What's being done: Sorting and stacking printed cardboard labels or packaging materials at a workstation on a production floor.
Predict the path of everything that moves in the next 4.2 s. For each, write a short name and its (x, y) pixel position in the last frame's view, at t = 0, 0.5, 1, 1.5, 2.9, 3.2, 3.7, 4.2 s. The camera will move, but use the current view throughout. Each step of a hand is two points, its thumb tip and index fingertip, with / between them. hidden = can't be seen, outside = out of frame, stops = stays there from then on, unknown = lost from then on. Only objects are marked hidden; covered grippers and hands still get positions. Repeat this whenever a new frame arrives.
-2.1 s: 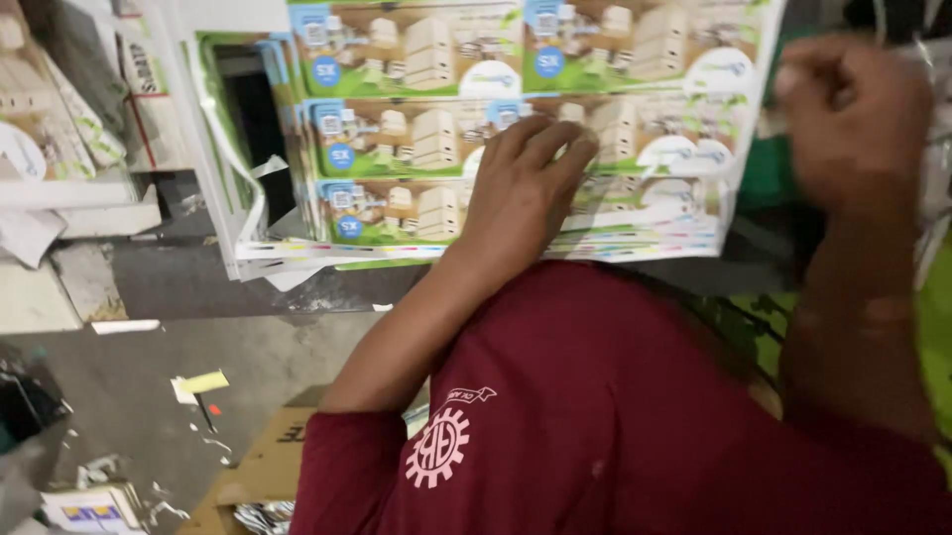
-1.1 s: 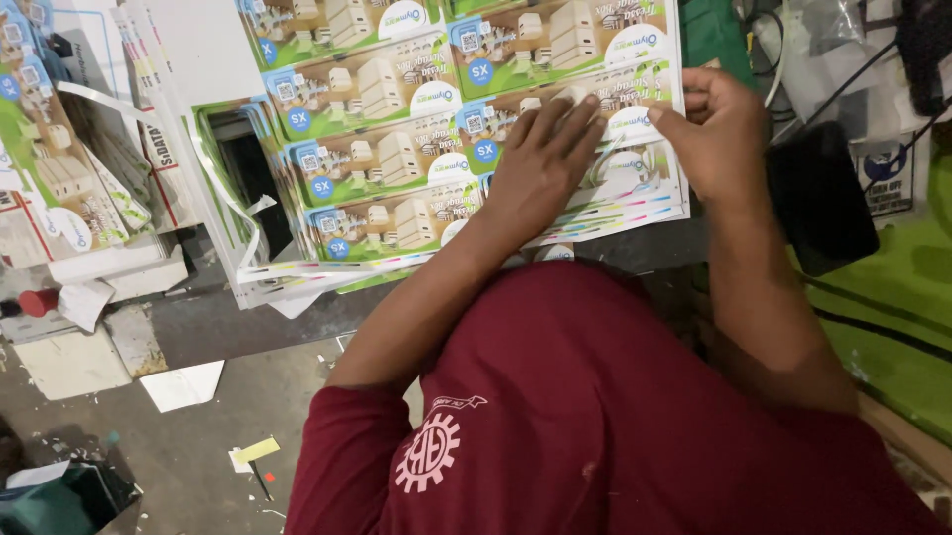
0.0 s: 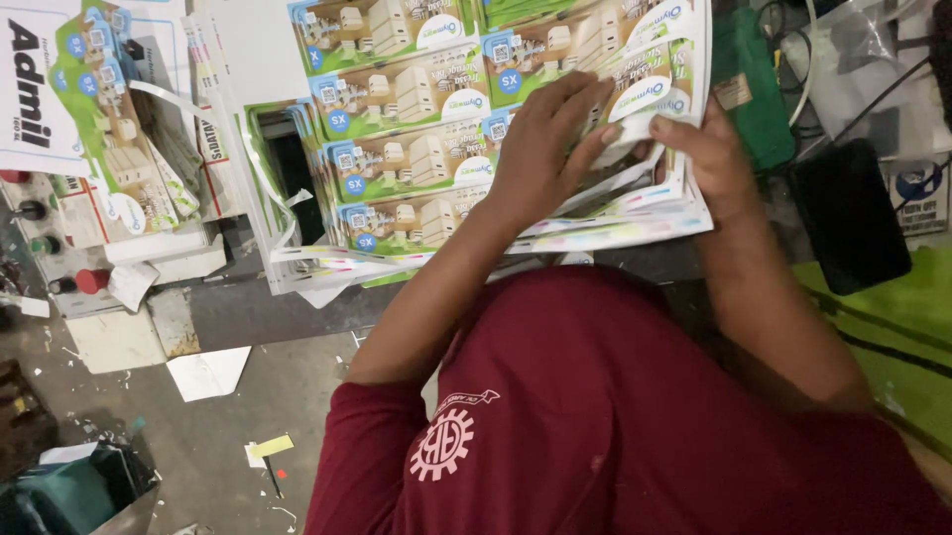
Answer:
bundle of green printed labels: (592, 107) (599, 99) (604, 87) (619, 89) (560, 64) (479, 73) (561, 122) (575, 135)
left hand: (609, 134)/(603, 80) (619, 151)/(613, 75) (602, 116)/(619, 46) (612, 124)/(629, 45) (558, 79)/(562, 74) (487, 86)/(495, 78) (583, 156)/(563, 102) (481, 101)/(480, 59)
right hand: (660, 125)/(652, 89) (657, 125)/(661, 76) (634, 105)/(648, 75) (677, 78)/(667, 62) (731, 65)/outside (616, 70)/(604, 27) (656, 73)/(596, 73) (631, 156)/(631, 140)

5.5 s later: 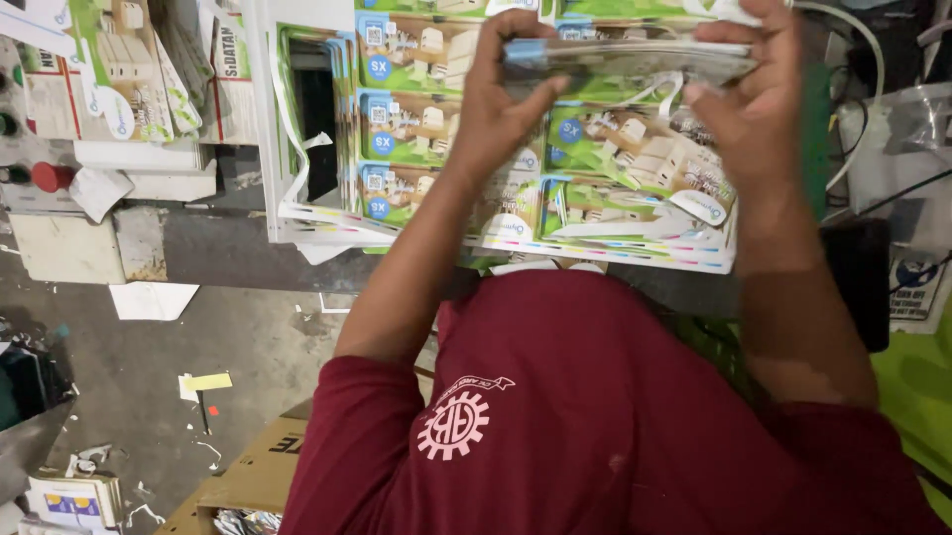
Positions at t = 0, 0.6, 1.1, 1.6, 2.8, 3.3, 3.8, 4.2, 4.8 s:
stack of printed die-cut sheets: (506, 97) (506, 97) (506, 97) (506, 97) (498, 76) (501, 75) (506, 79) (506, 86) (507, 94)
bundle of green printed labels: (628, 59) outside hidden hidden hidden hidden hidden hidden hidden
loose printed label with white back: (640, 160) (640, 160) (640, 160) (640, 160) (631, 103) (309, 120) hidden hidden hidden
left hand: (561, 79)/(539, 29) (501, 34)/outside (438, 114)/(355, 47) (511, 123)/(500, 63) (610, 136)/(583, 121) (335, 154)/(329, 124) (420, 297)/(394, 256) (642, 124)/(665, 60) (649, 102)/(680, 36)
right hand: (688, 92)/(745, 11) outside unknown

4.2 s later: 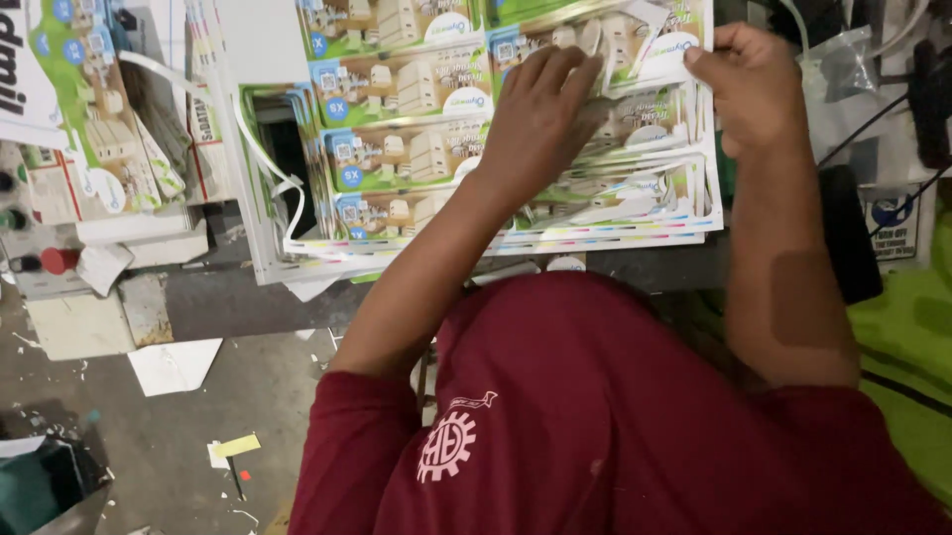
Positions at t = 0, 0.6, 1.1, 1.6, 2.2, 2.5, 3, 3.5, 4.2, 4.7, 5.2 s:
bundle of green printed labels: hidden hidden hidden hidden (585, 52) (585, 52) (610, 42) (611, 32) (605, 37) (611, 27) (613, 24)
left hand: (590, 121)/(595, 59) (598, 99)/(608, 35) (612, 95)/(608, 26) (610, 78)/(618, 17) (599, 156)/(619, 112) (479, 105)/(451, 85) (639, 104)/(651, 33) (637, 89)/outside (632, 85)/outside (617, 61)/outside (638, 70)/outside
right hand: (691, 51)/(692, 40) (735, 11)/(693, 13) outside/(705, 11) outside/(690, 1) (670, 40)/(652, 34) (673, 39)/(658, 26) (683, 57)/(665, 14) (701, 15)/(666, 3) (684, 39)/(651, 22) (689, 68)/(676, 44) (719, 7)/(677, 5)

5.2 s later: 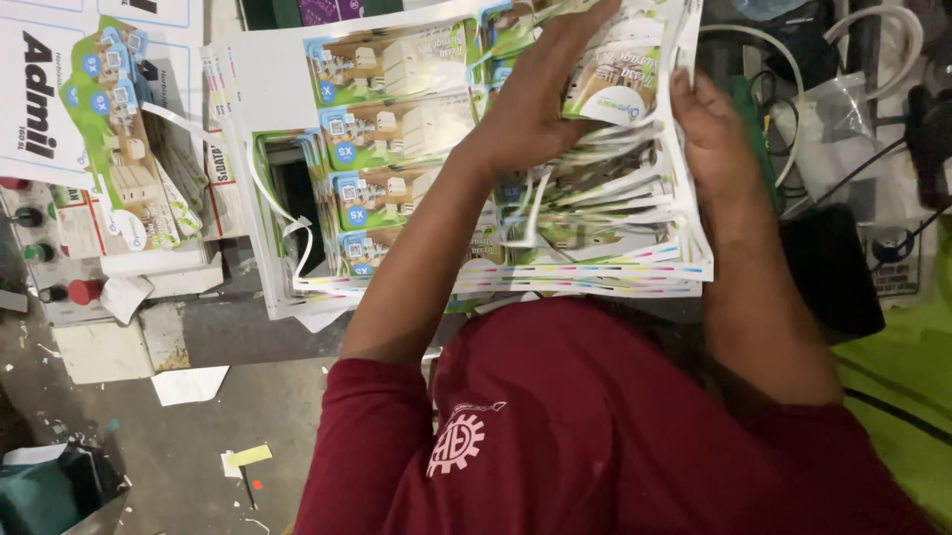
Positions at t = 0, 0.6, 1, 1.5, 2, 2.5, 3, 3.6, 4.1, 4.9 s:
bundle of green printed labels: (588, 86) (599, 105) (598, 110) (593, 124) (589, 145) (593, 150) (583, 157) (580, 159) (574, 144) (507, 73)
left hand: (609, 129)/(617, 8) (610, 154)/(630, 38) (606, 156)/(634, 41) (618, 86)/(609, 66) (610, 87)/(606, 76) (609, 102)/(586, 96) (618, 89)/(611, 89) (573, 137)/(556, 92) (578, 162)/(582, 127) (465, 72)/(484, 61)
right hand: (680, 75)/(643, 71) (694, 69)/(657, 52) (685, 74)/(645, 67) (668, 101)/(641, 75) (639, 147)/(630, 97) (643, 148)/(625, 98) (627, 167)/(615, 107) (633, 162)/(611, 102) (676, 105)/(655, 89) (652, 104)/(650, 91)

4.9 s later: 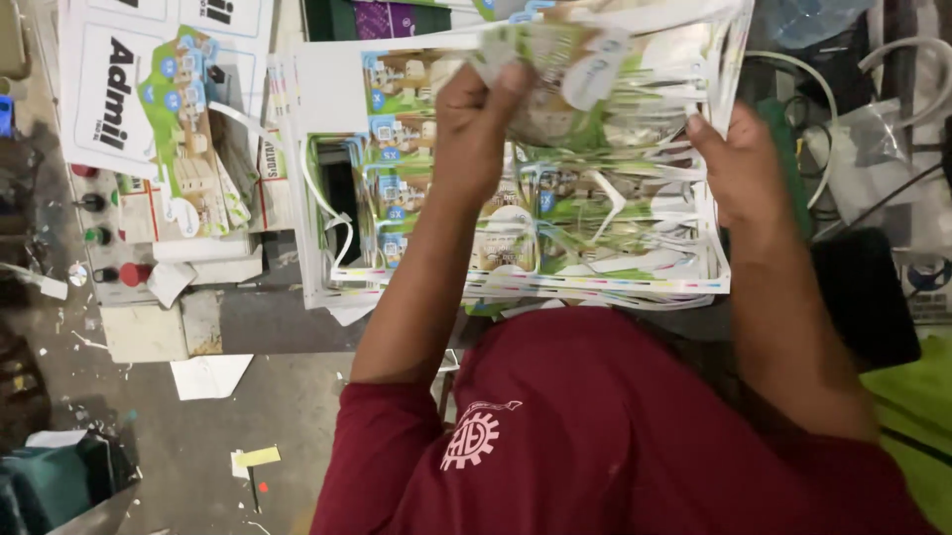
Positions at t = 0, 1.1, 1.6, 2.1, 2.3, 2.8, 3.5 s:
bundle of green printed labels: (550, 82) (533, 18) outside outside stops
thin bundle of green printed labels: hidden (626, 128) (626, 128) (626, 128) (635, 109) (642, 104) (673, 92)
left hand: (519, 75)/(536, 66) (492, 33)/(485, 17) unknown
right hand: (691, 120)/(689, 107) (613, 153)/(631, 93) (749, 158)/(761, 123) (769, 118)/(793, 104) (748, 123)/(747, 110) (742, 137)/(718, 115) (688, 142)/(703, 117)

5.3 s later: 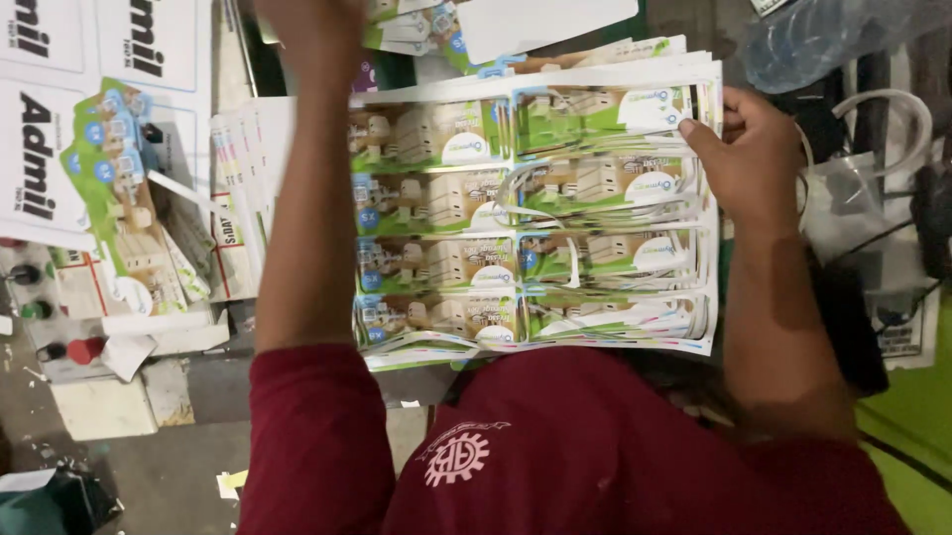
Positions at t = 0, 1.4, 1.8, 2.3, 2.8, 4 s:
stack of printed die-cut sheets: (483, 230) (499, 241) (487, 237) (500, 237) (506, 231) (510, 225)
bunch of green printed labels: (599, 119) (597, 142) (581, 150) (574, 156) (570, 154) (554, 192)
right hand: (690, 119)/(701, 101) (687, 113)/(654, 98) (649, 159)/(630, 110) (644, 189)/(629, 158) (645, 166)/(631, 111) (619, 143)/(632, 47)

